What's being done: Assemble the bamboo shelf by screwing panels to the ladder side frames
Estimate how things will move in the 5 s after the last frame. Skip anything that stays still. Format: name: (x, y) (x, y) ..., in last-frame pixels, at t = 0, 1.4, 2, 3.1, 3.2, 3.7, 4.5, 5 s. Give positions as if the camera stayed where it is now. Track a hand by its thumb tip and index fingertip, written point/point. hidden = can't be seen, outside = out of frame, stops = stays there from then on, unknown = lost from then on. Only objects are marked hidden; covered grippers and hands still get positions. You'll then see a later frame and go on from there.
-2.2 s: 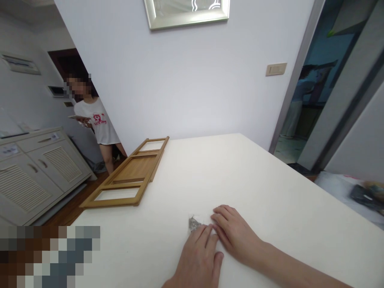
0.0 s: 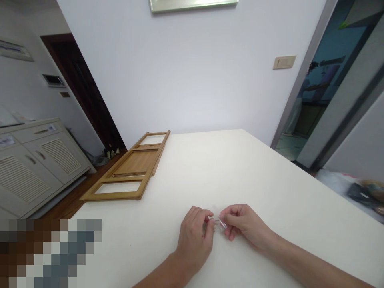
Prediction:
bunch of metal screws: (212, 222) hidden hidden (217, 216) (218, 217) (223, 217) (220, 224) (221, 229)
metal hex key: hidden hidden hidden (220, 219) (221, 219) (221, 220) (220, 223) (226, 233)
left hand: (208, 217)/(213, 219) (211, 225)/(211, 232) (216, 225)/(217, 234) (209, 208)/(208, 211) (209, 208)/(207, 207) (206, 203)/(209, 210) (215, 217)/(212, 224) (207, 218)/(205, 222)
right hand: (219, 216)/(221, 221) (218, 216)/(223, 224) (218, 226)/(214, 215) (220, 212)/(210, 213) (220, 215)/(211, 217) (220, 213)/(214, 215) (219, 216)/(210, 220) (220, 224)/(212, 230)

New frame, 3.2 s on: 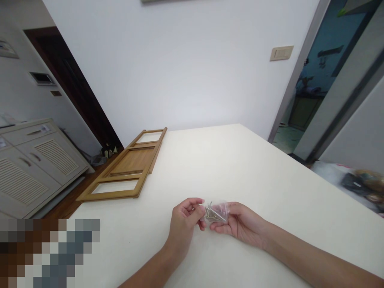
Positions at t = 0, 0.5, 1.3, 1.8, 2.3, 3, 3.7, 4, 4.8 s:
small clear plastic bag: (217, 212) (215, 212) (214, 216) (216, 218) (215, 217) (217, 217) (208, 214) (206, 214) (209, 210)
bunch of metal screws: (213, 213) (217, 213) (214, 220) (213, 225) (214, 225) (222, 236) (227, 225) (228, 215) (228, 214)
metal hex key: (218, 214) (217, 215) (217, 217) (223, 227) hidden hidden (216, 214) (221, 206) (222, 206)
left hand: (205, 204)/(204, 203) (202, 198)/(206, 205) (212, 212)/(209, 219) (204, 213)/(202, 217) (203, 213)/(203, 219) (205, 215)/(203, 220) (200, 206)/(197, 210) (202, 205)/(198, 207) (214, 211)/(206, 206)
right hand: (217, 210)/(208, 212) (216, 208)/(211, 210) (216, 211)/(207, 215) (216, 219)/(209, 225) (218, 225)/(208, 224) (211, 218)/(211, 231) (218, 221)/(213, 220) (221, 206)/(216, 209) (218, 198)/(219, 211)

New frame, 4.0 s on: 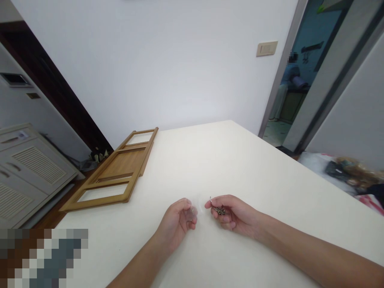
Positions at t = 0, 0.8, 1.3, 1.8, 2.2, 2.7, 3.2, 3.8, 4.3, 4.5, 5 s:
small clear plastic bag: (194, 213) (197, 209) (204, 210) (203, 205) (203, 213) (202, 231) (200, 250) stops
bunch of metal screws: (220, 211) (220, 209) (225, 211) hidden hidden hidden hidden hidden (210, 237) (211, 236) (215, 237)
metal hex key: (212, 202) (213, 202) (214, 200) (215, 197) (213, 203) (212, 209) (206, 213) (198, 219) (203, 215) (207, 210) (217, 197)
left hand: (193, 203)/(189, 206) (205, 209)/(198, 204) (198, 200)/(198, 209) (196, 201)/(194, 207) (198, 205)/(199, 213) (203, 213)/(201, 222) (201, 218)/(198, 215) (206, 243)/(197, 234) (206, 240)/(200, 231) (204, 241)/(201, 228) (213, 253)/(217, 253)
right hand: (212, 203)/(208, 206) (208, 196)/(210, 208) (213, 207)/(222, 209) (210, 202)/(223, 206) (210, 215)/(222, 213) (208, 215)/(220, 219) (210, 197)/(216, 208) (200, 218)/(201, 234) (203, 216)/(200, 231) (207, 209)/(202, 224) (218, 198)/(215, 205)

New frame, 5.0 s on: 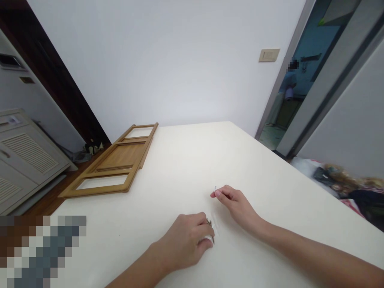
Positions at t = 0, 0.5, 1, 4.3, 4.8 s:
bunch of metal screws: (211, 226) (204, 222) (208, 226) (196, 221) (196, 221)
metal hex key: (215, 190) (221, 214) (223, 226) hidden (219, 226)
left hand: (209, 239)/(212, 240) (211, 236)/(212, 242) (203, 225)/(209, 229) (170, 250)/(175, 241) (134, 178)/(126, 182)
right hand: (215, 191)/(213, 198) (224, 217)/(224, 215) (223, 212)/(223, 216) (188, 226)/(188, 233) (200, 175)/(201, 179)

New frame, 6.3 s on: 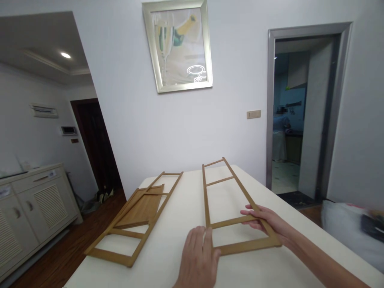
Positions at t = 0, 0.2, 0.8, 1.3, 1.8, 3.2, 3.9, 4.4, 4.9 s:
bamboo ladder side frame: (231, 200) (248, 205) (249, 210) (250, 210) (248, 208) stops
bamboo ladder side frame: (144, 210) (144, 210) (156, 200) (153, 200) (149, 204) (194, 200) (198, 206) (195, 208) (193, 212)
left hand: (213, 246)/(211, 228) (190, 235)/(188, 225) (161, 235)/(156, 228) (153, 228)/(145, 228) (147, 235)/(138, 249) (207, 227)/(204, 238) (208, 236)/(212, 232) (184, 257)/(183, 251) (186, 260)/(185, 255)
right hand: (247, 211)/(246, 205) (269, 214)/(266, 208) (281, 220)/(284, 226) (271, 222)/(269, 216) (254, 231)/(253, 228) (257, 229)/(257, 233) (256, 229)/(257, 233) (248, 239)/(251, 246) (241, 234)/(239, 234)

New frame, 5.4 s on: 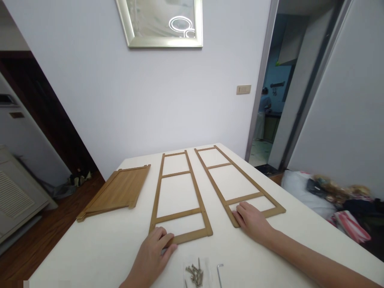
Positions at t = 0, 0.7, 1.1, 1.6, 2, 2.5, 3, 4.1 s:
bunch of metal screws: (195, 274) (195, 274) (195, 274) (198, 281) (199, 281) (201, 282) (201, 286) hidden
left hand: (174, 242)/(175, 238) (183, 263)/(191, 258) (187, 276)/(196, 257) outside/(198, 277) (187, 286)/(197, 273) outside/(199, 273) outside/(199, 274) (166, 236)/(165, 242)
right hand: (235, 209)/(239, 218) (223, 253)/(220, 252) (212, 277)/(200, 260) (215, 269)/(199, 267) (218, 267)/(206, 266) (225, 263)/(220, 270) (221, 263)/(211, 264) (243, 205)/(245, 210)

